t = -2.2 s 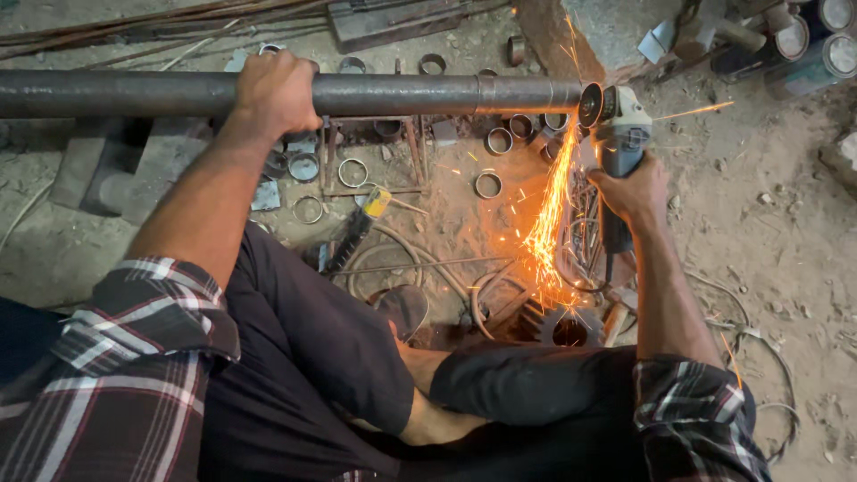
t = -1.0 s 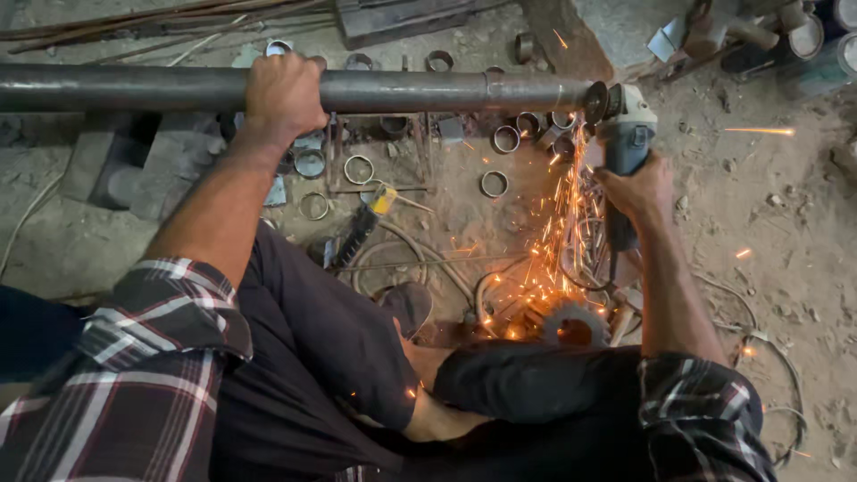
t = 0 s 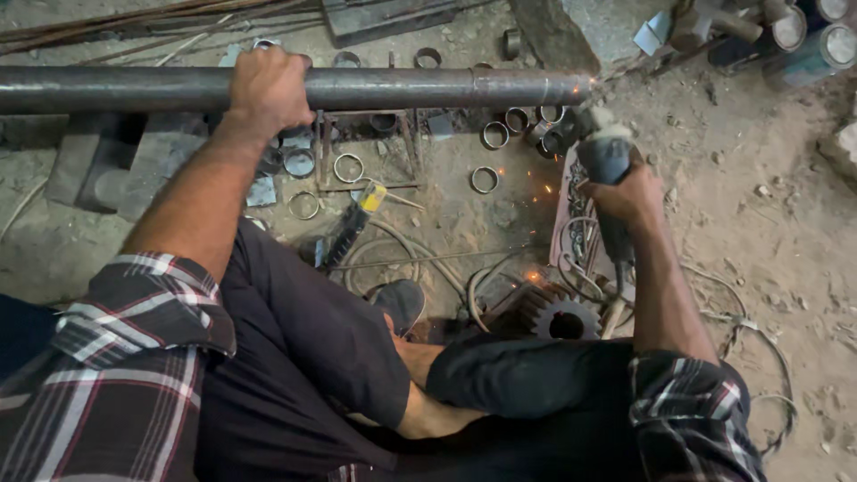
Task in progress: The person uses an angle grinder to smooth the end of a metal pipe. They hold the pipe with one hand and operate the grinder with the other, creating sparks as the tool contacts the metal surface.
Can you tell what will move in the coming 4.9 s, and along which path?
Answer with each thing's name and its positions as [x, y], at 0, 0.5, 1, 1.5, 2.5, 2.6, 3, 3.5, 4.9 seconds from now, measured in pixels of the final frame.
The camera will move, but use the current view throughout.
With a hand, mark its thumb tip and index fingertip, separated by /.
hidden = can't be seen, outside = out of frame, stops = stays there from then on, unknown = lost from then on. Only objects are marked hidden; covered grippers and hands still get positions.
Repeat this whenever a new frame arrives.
angle grinder: [605, 161] [625, 143] [619, 143] [618, 138] [617, 134] [616, 134] [615, 149] [642, 145] [624, 129]
left hand: [314, 114]/[310, 67] [314, 124]/[307, 83] [316, 119]/[306, 82] [316, 119]/[308, 86] [315, 119]/[304, 83] [316, 122]/[302, 86] [321, 120]/[300, 80] [312, 108]/[308, 48] [327, 116]/[311, 74]
right hand: [579, 188]/[612, 160] [601, 168]/[624, 158] [591, 167]/[618, 153] [587, 163]/[615, 152] [584, 156]/[611, 144] [583, 160]/[612, 145] [580, 174]/[615, 141] [612, 166]/[643, 150] [590, 151]/[621, 137]

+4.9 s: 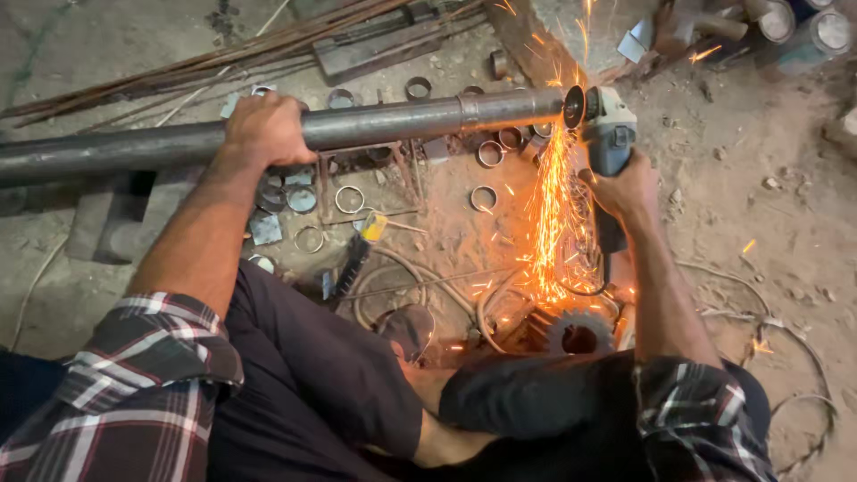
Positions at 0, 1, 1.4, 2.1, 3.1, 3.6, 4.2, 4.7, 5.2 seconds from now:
long steel pipe: [327, 130] [328, 120] [327, 120] [327, 117] stops
left hand: [315, 161]/[296, 123] [304, 152]/[295, 94] [302, 153]/[289, 109] [302, 144]/[300, 101] [317, 148]/[296, 109] [317, 147]/[300, 100] [312, 145]/[299, 104] [305, 134]/[300, 102] [305, 126]/[300, 101]
right hand: [577, 172]/[608, 154] [587, 174]/[623, 149] [578, 169]/[617, 140] [584, 161]/[619, 139] [588, 156]/[625, 135] [585, 158]/[620, 132] [583, 162]/[617, 138] [587, 161]/[624, 141] [585, 161]/[622, 135]

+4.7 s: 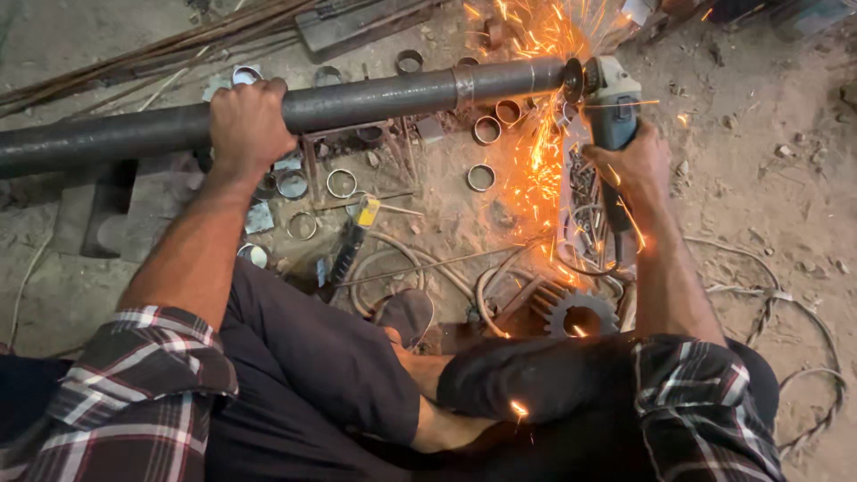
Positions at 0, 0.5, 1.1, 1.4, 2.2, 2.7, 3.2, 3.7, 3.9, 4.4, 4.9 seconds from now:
angle grinder: [613, 123] [611, 125] [621, 114] [620, 121] [597, 127] stops
left hand: [287, 132]/[279, 99] [287, 123]/[278, 98] [295, 137]/[278, 90] [287, 131]/[280, 98] [283, 130]/[278, 97] [303, 137]/[277, 69] [291, 142]/[280, 98] [291, 145]/[281, 102] [288, 142]/[278, 102] stops
right hand: [585, 151]/[623, 128] [582, 151]/[621, 121] [591, 143]/[618, 129] [593, 152]/[624, 130] [571, 153]/[602, 131] [569, 154]/[608, 126] [566, 151]/[601, 123] [565, 153]/[598, 127] [562, 153]/[596, 130] [557, 151]/[608, 127] [564, 156]/[600, 139]

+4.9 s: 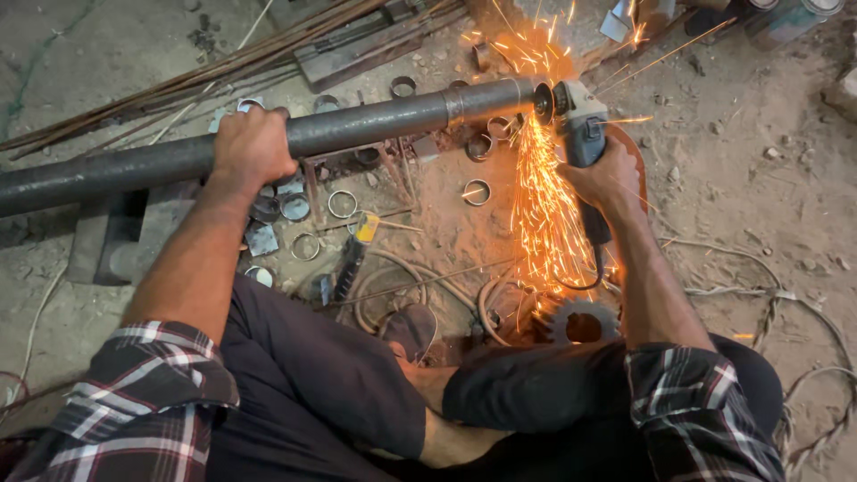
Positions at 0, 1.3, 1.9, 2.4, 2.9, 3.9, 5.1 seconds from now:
long steel pipe: [312, 134] [311, 135] [312, 135] [312, 135] [312, 136] [313, 137] [329, 133]
left hand: [288, 161]/[281, 126] [294, 167]/[285, 128] [292, 157]/[284, 124] [301, 170]/[285, 122] [302, 169]/[288, 126] [303, 164]/[289, 121] [312, 168]/[301, 129]
right hand: [558, 170]/[592, 152] [555, 167]/[592, 133] [559, 165]/[584, 133] [560, 169]/[590, 142] [562, 168]/[590, 140] [563, 166]/[590, 133] [570, 151]/[610, 121]

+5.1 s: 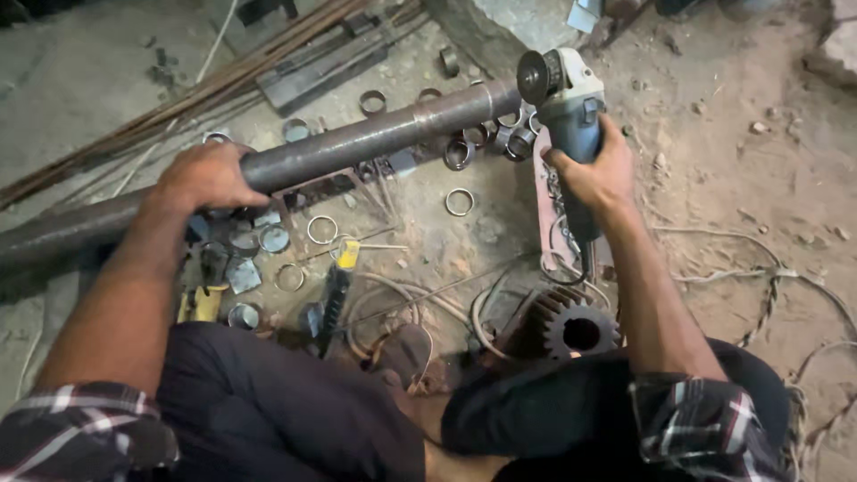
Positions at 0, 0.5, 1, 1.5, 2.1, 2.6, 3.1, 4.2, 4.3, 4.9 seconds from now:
long steel pipe: [284, 165] [274, 164] [272, 163] [269, 163] [266, 161] [262, 159] [260, 158] [278, 150] [277, 149] [267, 158]
angle grinder: [573, 126] [558, 131] [559, 131] [559, 131] [559, 132] [558, 127] [555, 128] [582, 117] [580, 117] [555, 142]
left hand: [267, 206]/[252, 164] [263, 205]/[245, 166] [258, 204]/[244, 164] [253, 203]/[229, 163] [255, 201]/[233, 160] [255, 197]/[231, 152] [248, 192]/[229, 155] [245, 200]/[223, 148] [243, 201]/[221, 150] [252, 206]/[220, 143]
right hand: [552, 157]/[594, 118] [538, 160]/[577, 126] [536, 161]/[577, 124] [535, 161]/[578, 116] [533, 164]/[568, 122] [534, 161]/[575, 115] [537, 160]/[571, 124] [558, 141]/[598, 124] [557, 143]/[600, 123] [540, 174]/[578, 137]

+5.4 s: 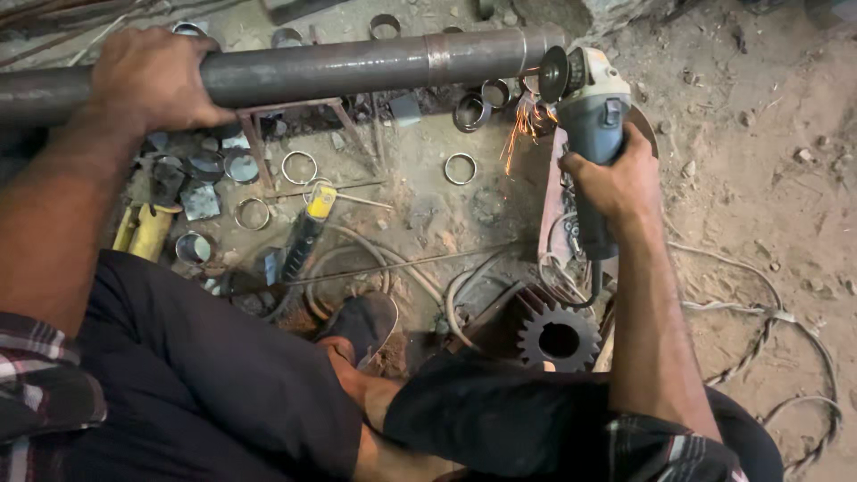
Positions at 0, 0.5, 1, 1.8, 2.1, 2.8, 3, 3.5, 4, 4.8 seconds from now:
angle grinder: [595, 126] [595, 129] [594, 127] [592, 135] [591, 137] [582, 141] [579, 156] [606, 145] [598, 138] [587, 145]
left hand: [237, 129]/[217, 49] [238, 131]/[217, 51] [237, 129]/[216, 53] [240, 129]/[220, 60] [240, 132]/[220, 61] [242, 138]/[225, 60] [240, 137]/[225, 49] [234, 135]/[211, 69] [229, 125]/[204, 52] [232, 133]/[217, 56]
right hand: [568, 160]/[615, 131] [568, 163]/[608, 135] [564, 165]/[620, 131] [560, 167]/[610, 134] [556, 171]/[602, 140] [554, 176]/[602, 143] [556, 194]/[604, 155] [575, 178]/[621, 150] [569, 168]/[632, 130] [561, 180]/[617, 140]

